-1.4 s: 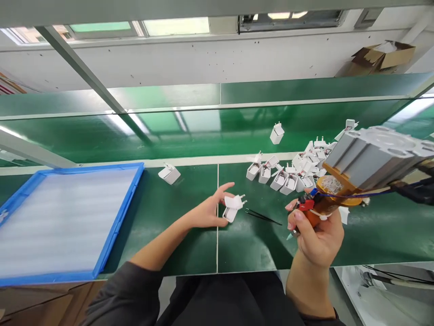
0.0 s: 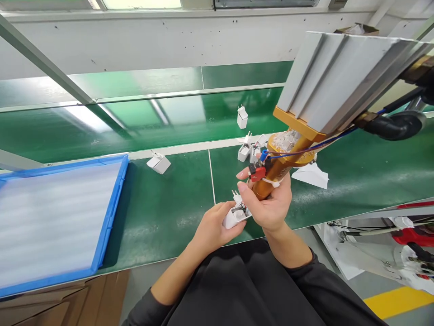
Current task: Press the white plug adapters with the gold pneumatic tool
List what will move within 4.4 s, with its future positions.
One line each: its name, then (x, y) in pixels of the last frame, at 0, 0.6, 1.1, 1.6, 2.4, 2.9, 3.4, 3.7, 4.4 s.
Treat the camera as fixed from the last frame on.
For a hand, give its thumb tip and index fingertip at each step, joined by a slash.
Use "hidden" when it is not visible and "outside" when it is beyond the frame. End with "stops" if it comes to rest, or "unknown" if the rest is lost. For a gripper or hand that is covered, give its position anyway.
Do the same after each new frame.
gold pneumatic tool: (293, 143) (302, 140) (305, 137) (302, 134) (312, 134) (310, 151) (317, 151) (329, 143) (319, 146)
white plug adapter: (242, 118) (242, 118) (242, 118) (242, 118) (242, 118) (242, 118) (242, 118) (242, 118) (235, 143)
right hand: (240, 186)/(254, 175) (232, 191)/(253, 174) (239, 191)/(250, 174) (246, 196)/(257, 169) (269, 179)/(274, 164) (281, 173)/(292, 153) (291, 166)/(302, 149) (291, 167)/(302, 156) (287, 167)/(293, 162)

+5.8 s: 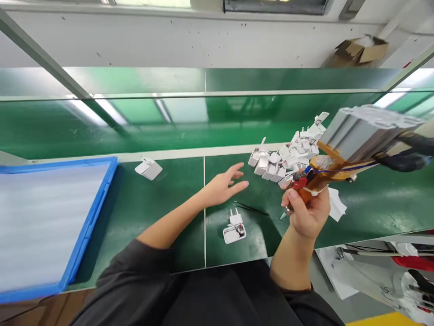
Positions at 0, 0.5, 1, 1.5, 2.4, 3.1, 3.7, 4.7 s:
gold pneumatic tool: (332, 166) (335, 162) (335, 164) (336, 161) (334, 163) (329, 165) (320, 165) (315, 179)
white plug adapter: (235, 231) (232, 236) (225, 236) (223, 231) (230, 246) (231, 248) (154, 169) (137, 174)
white plug adapter: (319, 124) (319, 124) (319, 124) (319, 124) (319, 124) (319, 124) (319, 124) (240, 127)
left hand: (244, 185)/(243, 163) (239, 243)/(237, 232) (228, 244)/(232, 231) (232, 231)/(233, 219) (238, 247)/(231, 238) (237, 253)/(234, 228) (167, 170)/(159, 159) (245, 141)/(234, 121)
right hand: (288, 190)/(297, 181) (289, 189)/(302, 180) (282, 187)/(300, 181) (285, 186)/(301, 179) (287, 186)/(300, 182) (286, 188)/(299, 183) (283, 187)/(292, 186) (278, 201)/(284, 195)

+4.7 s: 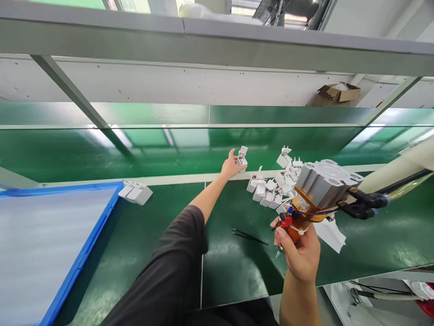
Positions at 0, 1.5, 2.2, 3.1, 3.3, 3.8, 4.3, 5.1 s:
gold pneumatic tool: (309, 206) (287, 201) (282, 198) (284, 192) (286, 191) (292, 193) (297, 196) (296, 196)
white plug adapter: (241, 158) (225, 267) (227, 269) (225, 262) (225, 260) (212, 255) (217, 256) (211, 248)
left hand: (246, 168)/(235, 150) (229, 272)/(231, 257) (231, 272)/(233, 255) unknown
right hand: (277, 228)/(282, 222) (226, 238)/(245, 231) (225, 239)/(247, 228) (225, 241)/(242, 230) (241, 234)/(250, 223) (244, 223)/(261, 214) (250, 224)/(265, 219) (254, 225)/(268, 219)

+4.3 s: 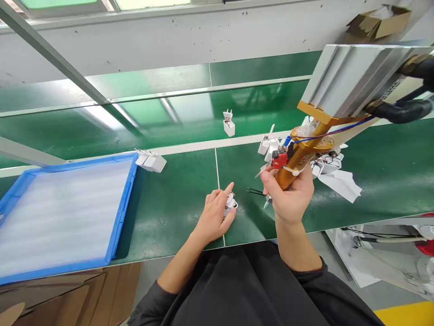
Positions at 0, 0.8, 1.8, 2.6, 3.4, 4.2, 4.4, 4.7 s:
gold pneumatic tool: (315, 138) (313, 141) (315, 152) (300, 147) (294, 147) (302, 133) (307, 132) (305, 128)
white plug adapter: (231, 203) (224, 200) (166, 163) stops
white plug adapter: (229, 125) (229, 125) (200, 127) (237, 208) (243, 215) (242, 213) (243, 213) (236, 211)
left hand: (232, 206)/(236, 187) (226, 199)/(222, 190) (210, 138)/(194, 114) (242, 213)/(238, 201) (247, 219)/(245, 207) (258, 214)/(251, 201) (258, 215)/(251, 201) (248, 215)/(242, 208)
right hand: (261, 174)/(278, 166) (265, 175)/(280, 169) (275, 179)/(283, 173) (248, 189)/(265, 176) (244, 186)/(258, 172) (238, 183)/(249, 169) (236, 184)/(253, 165) (256, 185)/(260, 163)

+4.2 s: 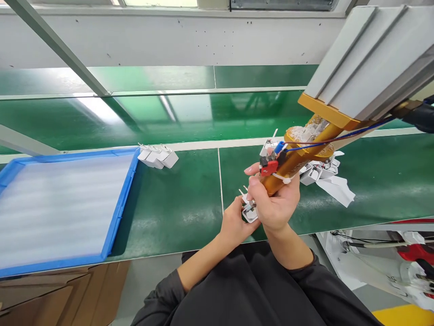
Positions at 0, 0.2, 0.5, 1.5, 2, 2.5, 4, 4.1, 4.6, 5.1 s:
gold pneumatic tool: (314, 136) (319, 135) (318, 131) (329, 138) (325, 146) (323, 148) (320, 160) (323, 162) (331, 153) (323, 147)
white plug adapter: (163, 158) (163, 158) (163, 158) (163, 158) (163, 158) (152, 158) (148, 124) (151, 128) (144, 115) (144, 115)
white plug adapter: (149, 157) (149, 157) (149, 157) (149, 157) (149, 157) (138, 159) (138, 120) (144, 124) (133, 113) (133, 113)
white plug adapter: (171, 159) (171, 159) (171, 159) (171, 159) (171, 159) (164, 158) (156, 127) (158, 131) (153, 117) (153, 117)
white plug adapter: (250, 209) (250, 210) (243, 208) (236, 198) (236, 208) (228, 210) (228, 210) (228, 210) (229, 206) (150, 156)
left hand: (259, 214)/(253, 201) (260, 215)/(253, 201) (250, 215)/(243, 208) (237, 204)/(240, 192) (243, 209)/(238, 202) (194, 168)/(164, 150) (160, 124)/(132, 113) (163, 127)/(133, 114) (230, 217)/(231, 187) (151, 156)/(139, 148)
right hand: (248, 180)/(260, 167) (246, 181)/(265, 163) (267, 182)/(272, 162) (270, 172)/(288, 164) (273, 172)/(288, 170) (275, 175)/(289, 173) (287, 180)/(299, 169) (288, 178)/(303, 167) (291, 172)/(299, 168) (289, 169)/(295, 167)

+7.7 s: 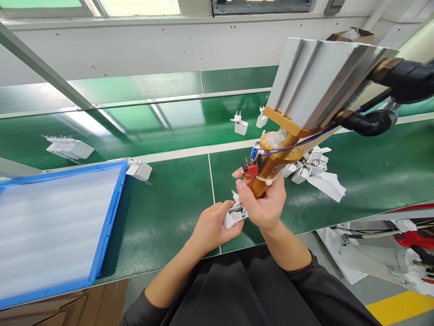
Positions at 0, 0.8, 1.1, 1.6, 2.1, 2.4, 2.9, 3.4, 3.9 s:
gold pneumatic tool: (281, 145) (286, 143) (284, 136) (293, 137) (292, 140) (290, 142) (291, 143) (291, 148) (289, 149)
white plug adapter: (235, 215) (240, 214) (236, 207) (221, 208) (220, 206) (223, 207) (221, 212) (157, 171) (154, 175)
white plug adapter: (240, 125) (240, 125) (240, 125) (240, 125) (240, 125) (240, 125) (240, 125) (240, 125) (166, 126)
left hand: (237, 221)/(237, 212) (253, 217)/(245, 202) (244, 214)/(239, 204) (228, 216)/(221, 210) (222, 205)/(224, 198) (224, 212)/(229, 195) (228, 217)/(225, 204) (165, 167)/(148, 152) (183, 137)/(160, 125)
right hand: (237, 184)/(248, 174) (231, 187)/(245, 172) (244, 187)/(250, 173) (249, 170)/(262, 162) (253, 172)/(266, 168) (253, 172)/(265, 165) (254, 172)/(267, 168) stops

